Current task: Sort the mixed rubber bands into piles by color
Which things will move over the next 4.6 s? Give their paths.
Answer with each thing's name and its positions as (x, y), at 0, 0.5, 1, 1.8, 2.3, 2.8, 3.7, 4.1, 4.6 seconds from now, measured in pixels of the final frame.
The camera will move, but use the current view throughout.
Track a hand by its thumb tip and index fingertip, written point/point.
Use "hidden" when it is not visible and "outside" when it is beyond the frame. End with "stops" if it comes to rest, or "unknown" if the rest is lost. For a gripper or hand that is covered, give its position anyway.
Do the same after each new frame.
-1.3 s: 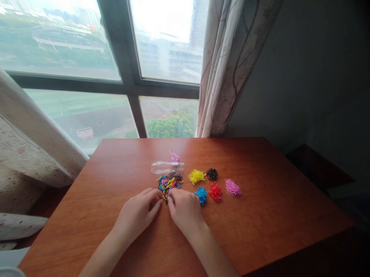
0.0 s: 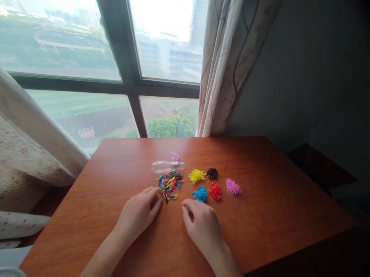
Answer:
yellow rubber band: (162, 195) (163, 196) (164, 198) (186, 184) (194, 172) hidden hidden hidden hidden
left hand: (159, 200)/(162, 199) (161, 199)/(164, 199) (161, 199)/(164, 199) (180, 185)/(181, 188) (191, 174)/(192, 176) (186, 169)/(187, 172) (173, 183)/(174, 184) (161, 198)/(164, 198) (160, 198)/(162, 198)
right hand: (188, 207)/(182, 211) (181, 216)/(176, 220) (181, 216)/(176, 219) (181, 216)/(176, 218) (180, 216)/(175, 218) (180, 216)/(174, 217) (180, 212)/(176, 215) (176, 201)/(174, 199) (176, 202)/(173, 202)

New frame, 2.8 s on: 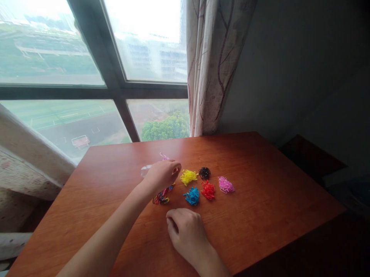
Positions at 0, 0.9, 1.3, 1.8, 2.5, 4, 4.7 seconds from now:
black rubber band: hidden (164, 201) (166, 201) (163, 203) (161, 205) (207, 169) hidden
left hand: (177, 171)/(179, 174) (164, 188)/(166, 188) (153, 203)/(155, 204) stops
right hand: (173, 220)/(167, 222) (173, 217)/(169, 220) (169, 205)/(167, 203) (168, 206)/(166, 206) (167, 208)/(165, 210) (210, 170)/(208, 174) (175, 214)/(170, 216)

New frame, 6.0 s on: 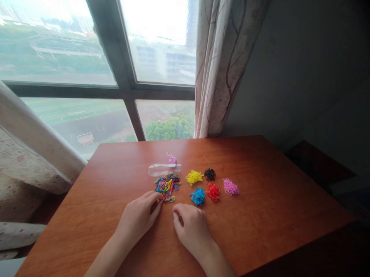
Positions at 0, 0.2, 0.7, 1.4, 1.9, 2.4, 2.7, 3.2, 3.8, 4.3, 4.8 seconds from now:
red rubber band: (164, 199) (164, 200) (164, 204) (166, 202) (166, 202) (170, 206) (187, 203) (216, 194) hidden hidden hidden
black rubber band: hidden hidden hidden hidden hidden hidden (168, 204) (168, 204) (166, 202) (168, 196) (208, 169)
left hand: (160, 201)/(161, 204) (159, 203)/(161, 206) (161, 204)/(165, 204) (159, 203)/(161, 202) (159, 203)/(161, 204) (163, 208)/(167, 210) (161, 203)/(164, 204) (161, 204)/(165, 203) (161, 205)/(164, 207) (164, 199)/(168, 200) (204, 173)/(204, 175)
right hand: (180, 215)/(175, 218) (179, 215)/(175, 218) (179, 216)/(174, 218) (179, 215)/(174, 217) (179, 215)/(174, 217) (176, 212)/(170, 210) (190, 205)/(185, 205) (220, 195)/(217, 195) (196, 208)/(190, 207) (186, 220)/(181, 223) (186, 219)/(180, 221)

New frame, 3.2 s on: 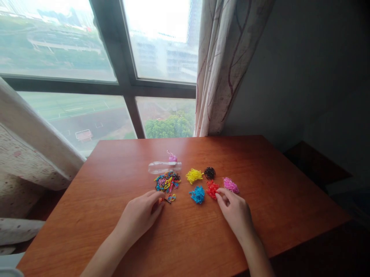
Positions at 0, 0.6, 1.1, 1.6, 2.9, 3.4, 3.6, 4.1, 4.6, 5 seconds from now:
black rubber band: (168, 202) (166, 200) (168, 194) (208, 168) (209, 165) hidden hidden hidden hidden hidden
left hand: (161, 201)/(165, 201) (161, 202)/(164, 204) (164, 196)/(168, 198) (204, 171)/(204, 173) (207, 166)/(207, 166) (170, 181)/(170, 183) (161, 191)/(162, 190) (161, 201)/(162, 203) (161, 205)/(164, 205) (159, 205)/(163, 203)
right hand: (219, 194)/(216, 194) (196, 206)/(190, 205) (186, 217)/(181, 221) (186, 216)/(180, 219) (186, 216)/(180, 219) (185, 215)/(180, 216) (183, 211)/(178, 212) (176, 202)/(174, 201) (176, 202)/(173, 203) (175, 203)/(171, 206)

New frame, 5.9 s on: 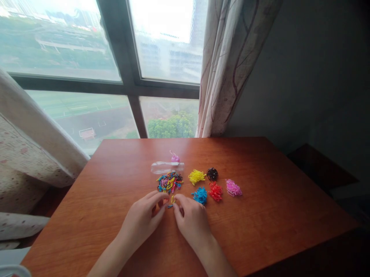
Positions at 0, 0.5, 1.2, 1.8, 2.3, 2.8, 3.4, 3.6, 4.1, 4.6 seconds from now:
red rubber band: (171, 201) (175, 203) (223, 192) (216, 192) hidden hidden hidden hidden hidden hidden
yellow rubber band: (173, 199) (173, 199) (173, 199) (173, 199) (172, 196) (188, 179) (195, 168) hidden hidden hidden
left hand: (165, 203)/(170, 202) (173, 204)/(174, 204) (171, 203)/(173, 203) (167, 201)/(171, 201) (168, 197)/(170, 200) (185, 179)/(186, 182) (193, 169)/(194, 171) (190, 170)/(191, 173) (159, 196)/(162, 194) (157, 198)/(161, 198)
right hand: (177, 205)/(173, 201) (175, 205)/(170, 204) (227, 194)/(224, 193) (220, 197)/(215, 194) (186, 218)/(179, 222) (185, 220)/(178, 223) (185, 220)/(178, 222) (185, 221)/(178, 222) (184, 216)/(178, 215) (177, 207)/(174, 210)

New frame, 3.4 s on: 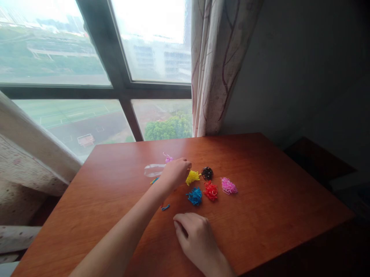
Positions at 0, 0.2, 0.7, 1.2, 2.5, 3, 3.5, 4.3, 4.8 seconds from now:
blue rubber band: (165, 208) (165, 208) (165, 208) (165, 207) (185, 202) hidden hidden hidden hidden
red rubber band: hidden (162, 203) (162, 203) (162, 203) (162, 203) (162, 203) (162, 203) (166, 208) (182, 205)
left hand: (188, 169)/(188, 172) (184, 171)/(186, 174) (153, 199)/(157, 198) (152, 202)/(156, 201) (152, 203)/(157, 202) (155, 202)/(157, 204) (154, 204)/(157, 204) (158, 208)/(162, 212) (152, 203)/(156, 204)
right hand: (180, 223)/(173, 225) (180, 223)/(173, 225) (179, 218)/(173, 217) (172, 209)/(169, 213) (189, 206)/(185, 212) (174, 218)/(170, 223) (174, 218)/(171, 223) (175, 214)/(170, 211) (185, 207)/(181, 211)

